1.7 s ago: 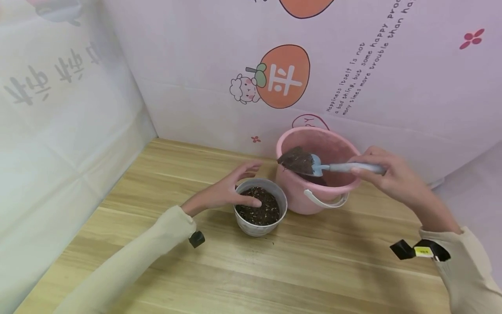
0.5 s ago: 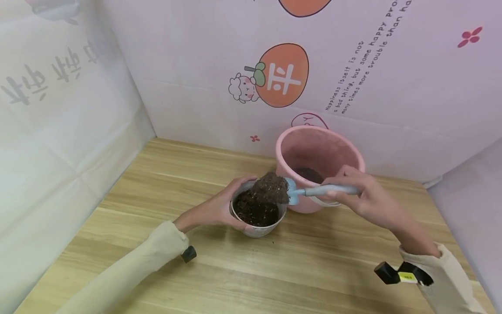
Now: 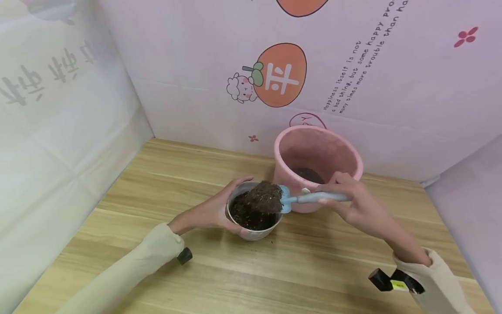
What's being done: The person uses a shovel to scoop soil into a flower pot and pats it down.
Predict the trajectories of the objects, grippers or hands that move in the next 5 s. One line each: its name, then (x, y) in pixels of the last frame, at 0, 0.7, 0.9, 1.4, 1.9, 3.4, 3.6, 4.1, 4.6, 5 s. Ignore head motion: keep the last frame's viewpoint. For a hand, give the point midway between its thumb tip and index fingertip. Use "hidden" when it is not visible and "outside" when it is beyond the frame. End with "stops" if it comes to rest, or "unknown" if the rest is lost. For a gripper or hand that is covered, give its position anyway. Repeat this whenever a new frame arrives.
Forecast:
light blue garden shovel: (292, 200) (284, 196) (286, 193) (288, 190) (295, 177) (329, 166) (327, 173) (315, 174) (318, 175) (318, 170)
left hand: (255, 204) (255, 205) (254, 205) (253, 204) (254, 203) (289, 157) stops
right hand: (318, 198) (309, 197) (311, 196) (318, 194) (326, 185) (349, 165) (336, 175) (327, 169) (325, 177) (338, 168)

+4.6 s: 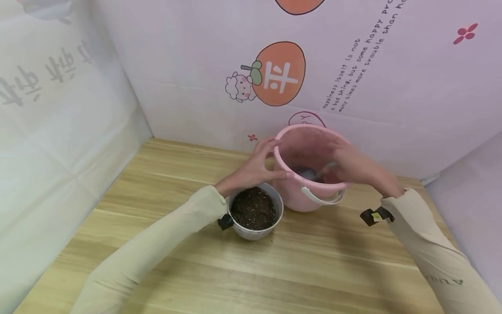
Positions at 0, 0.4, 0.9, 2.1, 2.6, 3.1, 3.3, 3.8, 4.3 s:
light blue garden shovel: (318, 174) (317, 169) (323, 163) (312, 172) (313, 170) (323, 163) (327, 161) stops
left hand: (290, 157) (290, 157) (290, 157) (290, 157) (290, 156) (290, 156) (290, 157) (288, 155) (272, 160)
right hand: (325, 176) (337, 167) (350, 164) (319, 172) (330, 169) (351, 164) (356, 163) stops

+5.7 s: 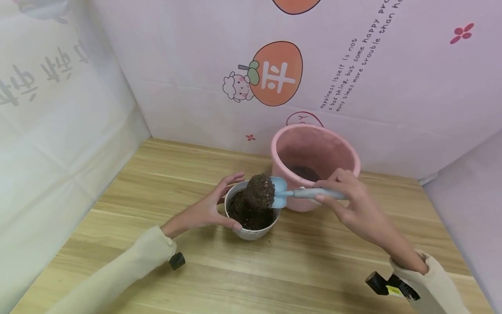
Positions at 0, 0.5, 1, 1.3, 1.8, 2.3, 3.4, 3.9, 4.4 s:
light blue garden shovel: (289, 194) (282, 201) (280, 200) (280, 199) (283, 192) (279, 203) (278, 212) (274, 210) (283, 213)
right hand: (320, 195) (307, 197) (306, 200) (307, 201) (317, 193) (300, 202) (298, 215) (296, 211) (304, 217)

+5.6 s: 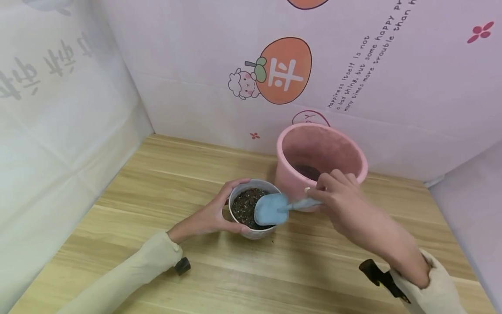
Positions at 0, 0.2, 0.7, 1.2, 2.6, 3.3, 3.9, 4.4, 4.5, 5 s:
light blue garden shovel: (289, 207) (290, 205) (281, 202) (275, 209) (283, 211) (273, 211) (291, 195) (314, 174) (321, 166) (345, 152)
left hand: (253, 205) (254, 204) (257, 206) (260, 210) (265, 217) (264, 214) (255, 206) stops
right hand: (314, 205) (314, 205) (311, 199) (301, 209) (306, 208) (299, 209) (320, 196) (349, 180) (354, 171) (373, 158)

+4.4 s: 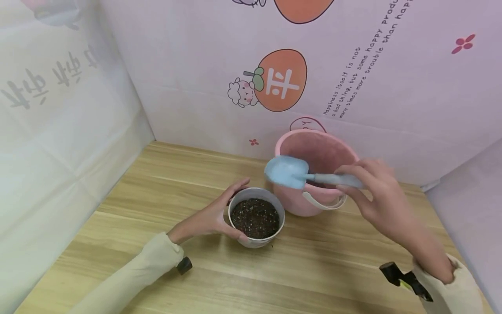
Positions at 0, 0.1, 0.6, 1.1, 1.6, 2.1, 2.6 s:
light blue garden shovel: (309, 177) (316, 169) (340, 157) (336, 171) (329, 180) stops
right hand: (342, 182) (347, 174) (366, 162) (358, 169) (336, 184) stops

